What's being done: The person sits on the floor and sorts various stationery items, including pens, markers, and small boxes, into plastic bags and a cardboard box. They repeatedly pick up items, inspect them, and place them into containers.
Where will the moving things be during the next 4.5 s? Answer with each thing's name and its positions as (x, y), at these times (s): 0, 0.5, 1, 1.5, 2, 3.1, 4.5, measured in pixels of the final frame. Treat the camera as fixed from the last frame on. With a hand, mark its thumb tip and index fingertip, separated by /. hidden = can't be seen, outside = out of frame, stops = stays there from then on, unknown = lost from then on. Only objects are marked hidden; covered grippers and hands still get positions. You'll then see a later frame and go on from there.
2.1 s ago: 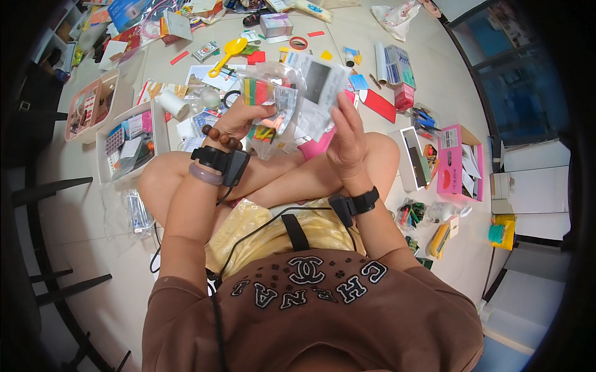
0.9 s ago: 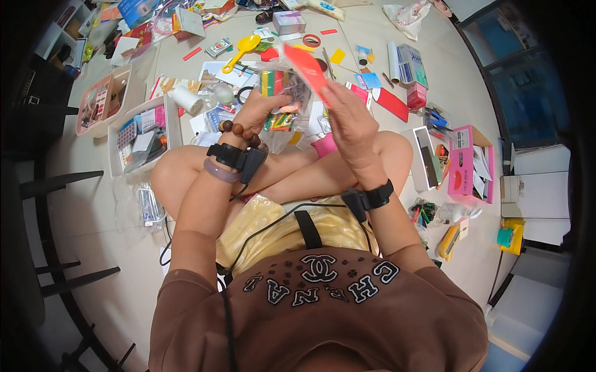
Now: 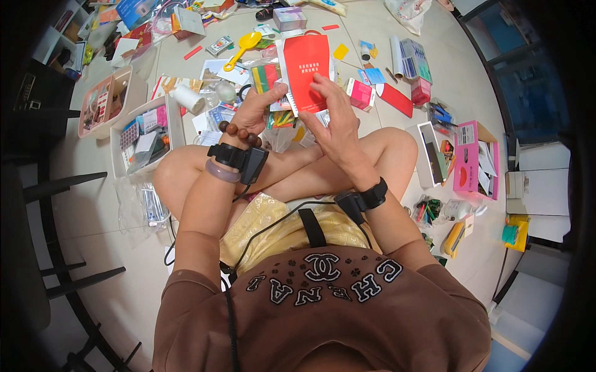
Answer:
clear plastic bag of colorful sticky tabs: (269, 84) (255, 77) (250, 76) (253, 74) (275, 85) (218, 91) (224, 72)
folded instruction leaflet with red cover: (306, 73) (319, 65) (334, 68) (336, 73) (314, 84) (482, 175) hidden
red paper envelope: (396, 100) (396, 100) (396, 100) (396, 100) (396, 100) (396, 100) (405, 88)
left hand: (285, 86)/(286, 73) (276, 79)/(275, 68) (271, 78)/(273, 69) (273, 79)/(274, 71) (284, 84)/(285, 76) (225, 85)/(227, 89) (222, 69)/(229, 66)
right hand: (303, 113)/(317, 84) (344, 80)/(338, 76) (381, 85)/(375, 81) (382, 88)/(375, 84) (322, 98)/(310, 89) (479, 184)/(476, 181) (395, 116)/(397, 98)

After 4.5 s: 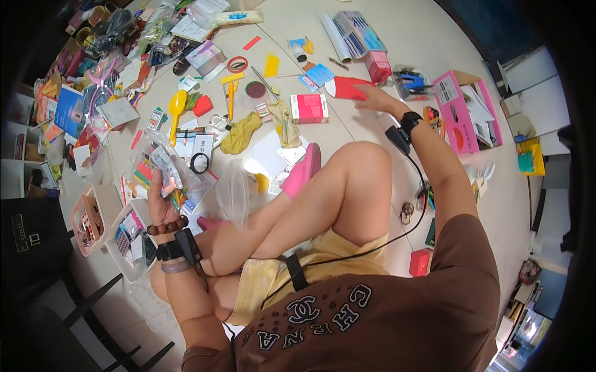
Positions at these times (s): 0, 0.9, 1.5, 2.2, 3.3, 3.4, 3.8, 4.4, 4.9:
clear plastic bag of colorful sticky tabs: (158, 170) (160, 174) (160, 173) (163, 172) (167, 155) (167, 156) (164, 161) (183, 174) (187, 168)
red paper envelope: (349, 88) (333, 143) stops
small blue card packet with gray back: (317, 77) (317, 77) (341, 80) hidden hidden hidden hidden (350, 113) (350, 113)
bear-shaped card: (309, 67) (309, 67) (309, 67) (320, 79) (198, 167) (202, 183) (225, 179) (196, 220) (199, 209)
left hand: (154, 171)/(160, 159) (155, 174)/(159, 163) (155, 172)/(160, 162) (158, 173)/(161, 161) (163, 160)/(171, 150) (163, 160)/(170, 149) (161, 165)/(170, 150) (179, 180)/(187, 154) (182, 171)/(192, 156)
right hand: (360, 109)/(354, 86) (353, 98)/(349, 90) (344, 84)/(348, 87) (320, 91)/(330, 79) (278, 124)/(281, 118) (282, 129)/(289, 126) (290, 129)/(295, 128) (233, 185)/(227, 171) (239, 190)/(227, 181)

